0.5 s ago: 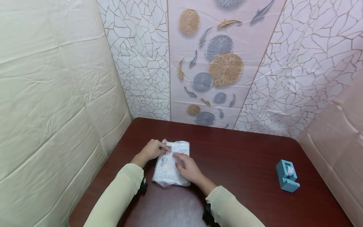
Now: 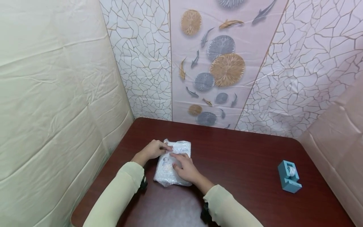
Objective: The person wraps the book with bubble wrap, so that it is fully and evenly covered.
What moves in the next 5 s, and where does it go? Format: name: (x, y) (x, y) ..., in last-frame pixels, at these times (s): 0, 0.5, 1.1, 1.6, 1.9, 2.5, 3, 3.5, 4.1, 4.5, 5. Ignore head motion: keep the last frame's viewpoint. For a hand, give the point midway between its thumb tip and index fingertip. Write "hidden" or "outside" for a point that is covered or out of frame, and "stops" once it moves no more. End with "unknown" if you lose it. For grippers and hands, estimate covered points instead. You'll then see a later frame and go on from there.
right hand: (175, 157) (175, 158) (169, 161) (169, 163) (169, 164) (171, 160) (176, 155) (178, 155) (178, 157) (177, 158) (175, 159)

